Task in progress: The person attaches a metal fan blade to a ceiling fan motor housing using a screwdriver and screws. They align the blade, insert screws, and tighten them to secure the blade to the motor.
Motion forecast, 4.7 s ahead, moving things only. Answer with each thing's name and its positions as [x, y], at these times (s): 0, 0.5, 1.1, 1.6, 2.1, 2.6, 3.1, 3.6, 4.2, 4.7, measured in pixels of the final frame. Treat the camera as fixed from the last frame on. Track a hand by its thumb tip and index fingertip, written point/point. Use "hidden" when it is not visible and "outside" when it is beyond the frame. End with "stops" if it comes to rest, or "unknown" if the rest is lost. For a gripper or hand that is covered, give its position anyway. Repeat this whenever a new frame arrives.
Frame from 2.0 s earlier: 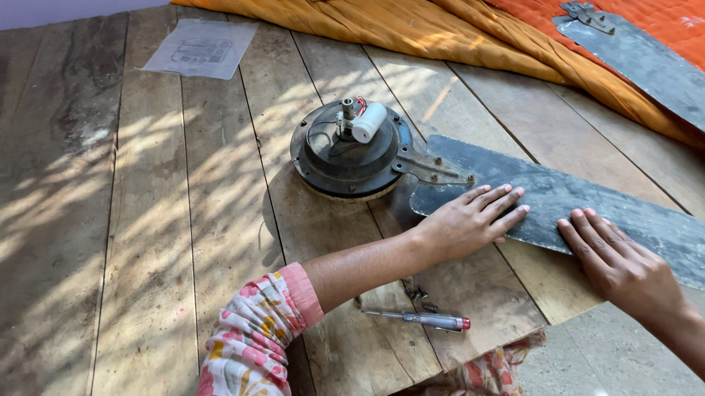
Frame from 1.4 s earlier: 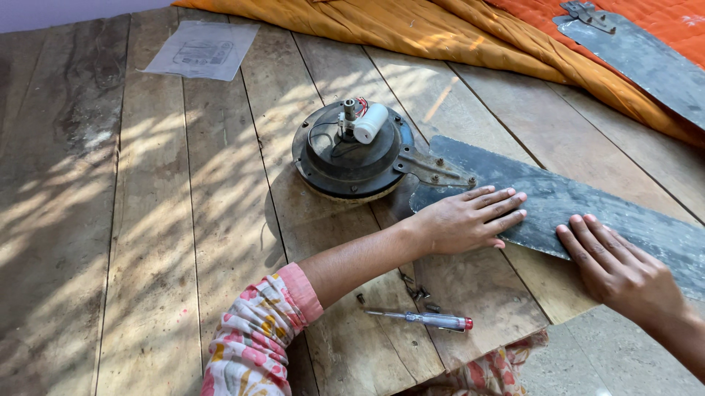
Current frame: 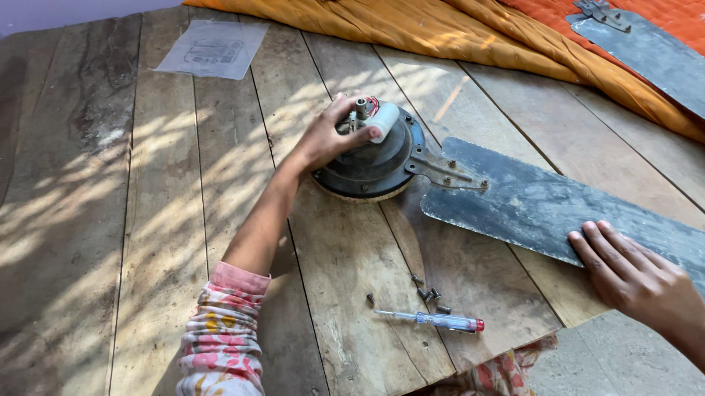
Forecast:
round black fan motor housing: [362, 152] [365, 152] [358, 176] [346, 184] stops
left hand: [379, 137]/[361, 100] [373, 116]/[364, 114] [362, 147]/[350, 133] [356, 145]/[347, 159] [397, 189]/[407, 166] [396, 198]/[403, 185] [397, 199]/[404, 185] [397, 202]/[403, 184] [398, 203]/[405, 184] [397, 205]/[407, 179]
right hand: [592, 267]/[569, 239] [596, 266]/[568, 238] [614, 272]/[586, 236] [610, 270]/[585, 239] [606, 260]/[587, 233] [604, 262]/[585, 234] [600, 264]/[579, 235] [601, 263]/[577, 229] stops

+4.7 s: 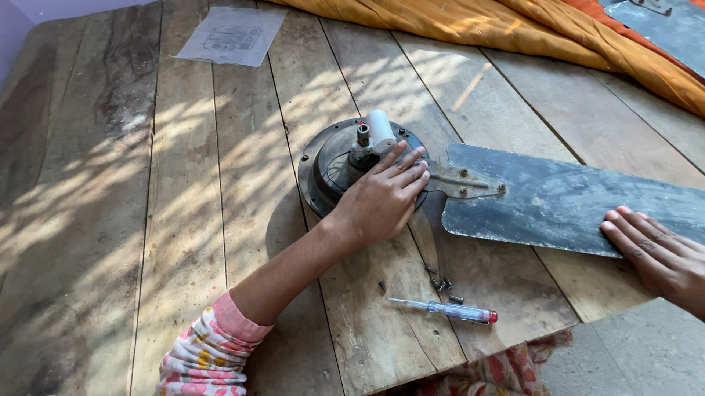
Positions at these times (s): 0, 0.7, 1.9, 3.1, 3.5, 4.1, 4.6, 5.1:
clear screwdriver with red cap: [453, 310] [453, 310] [453, 310] [453, 310] [453, 310] [453, 310] [450, 314] [482, 236]
small metal screw: hidden hidden [437, 270] [425, 179] stops
left hand: [413, 198]/[424, 172] [412, 202]/[423, 173] [415, 201]/[423, 176] [412, 203]/[415, 183] stops
right hand: [627, 259]/[607, 223] [484, 294]/[459, 277] [459, 279]/[442, 265] [435, 191]/[420, 144] [438, 191]/[418, 147] [439, 190]/[430, 156] [476, 337]/[480, 302] [505, 230]/[492, 221]

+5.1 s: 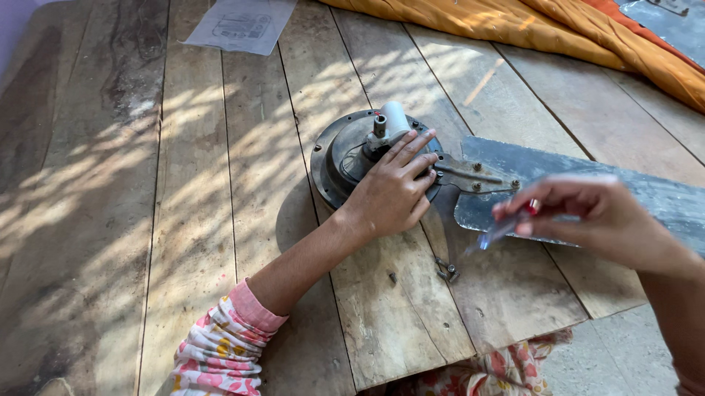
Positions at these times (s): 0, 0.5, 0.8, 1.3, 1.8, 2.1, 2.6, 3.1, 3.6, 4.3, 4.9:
clear screwdriver with red cap: [501, 229] [490, 125] [483, 128] [479, 129] [461, 122] [471, 119] [464, 126] [464, 134] [469, 128] [462, 132] [469, 131]
right hand: [523, 223]/[510, 214] [499, 113]/[523, 66] [490, 119]/[512, 70] [486, 120]/[494, 84] [476, 96]/[477, 75] [484, 92]/[493, 76] [472, 104]/[479, 83] [464, 113]/[484, 92] [483, 95]/[491, 84] [465, 106]/[466, 84] [484, 105]/[483, 87]

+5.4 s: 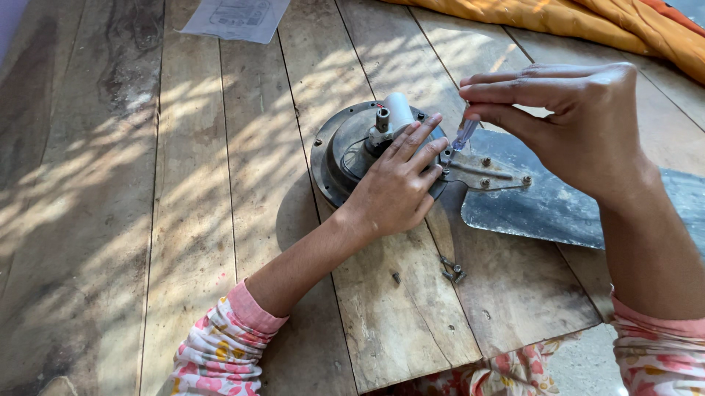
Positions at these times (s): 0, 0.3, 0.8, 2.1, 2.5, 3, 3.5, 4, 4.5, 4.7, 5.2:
right hand: [470, 106]/[468, 83] [467, 115]/[463, 93] [476, 121]/[467, 92] [470, 97]/[475, 75] [476, 96]/[474, 73] [473, 98]/[490, 76] [468, 99]/[482, 70] [472, 100]/[470, 69] [468, 94]/[479, 65] [477, 97]/[473, 70] [487, 94]/[480, 72]

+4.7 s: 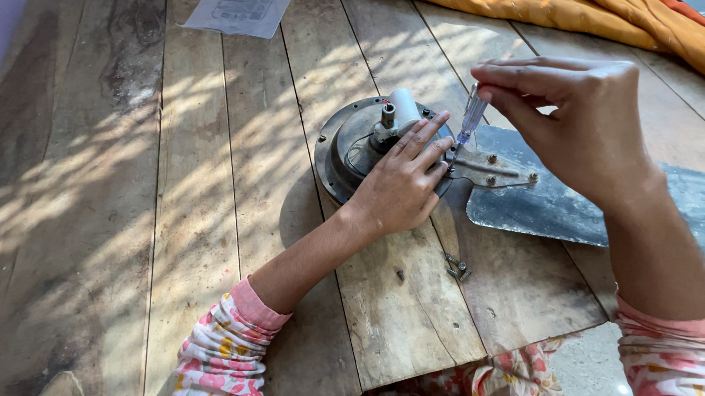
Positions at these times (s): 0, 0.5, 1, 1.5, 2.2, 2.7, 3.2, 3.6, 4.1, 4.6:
right hand: [479, 93]/[476, 65] [490, 90]/[483, 68] [490, 86]/[504, 65] [481, 89]/[484, 66] [476, 83]/[502, 63] [466, 86]/[504, 77] [496, 94]/[516, 76] [473, 99]/[504, 77] [485, 93]/[476, 67] [475, 89]/[489, 64]

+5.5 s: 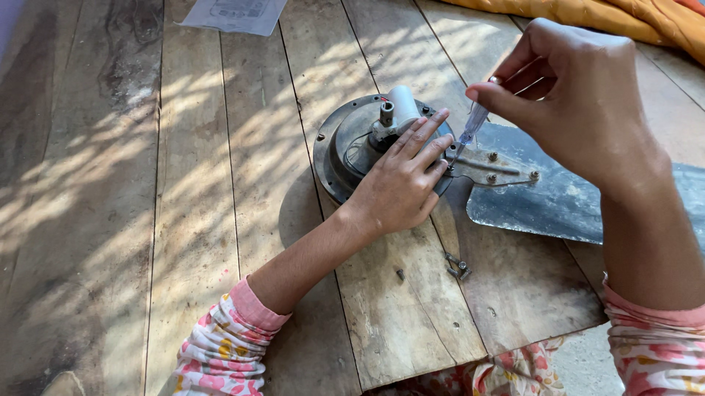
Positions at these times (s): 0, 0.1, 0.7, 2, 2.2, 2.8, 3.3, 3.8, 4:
right hand: [475, 89]/[506, 75] [472, 88]/[503, 70] [489, 85]/[500, 72] [489, 82]/[490, 64] [480, 85]/[499, 70] [479, 90]/[472, 57] [485, 78]/[486, 51] [460, 86]/[498, 65] [461, 79]/[485, 50]

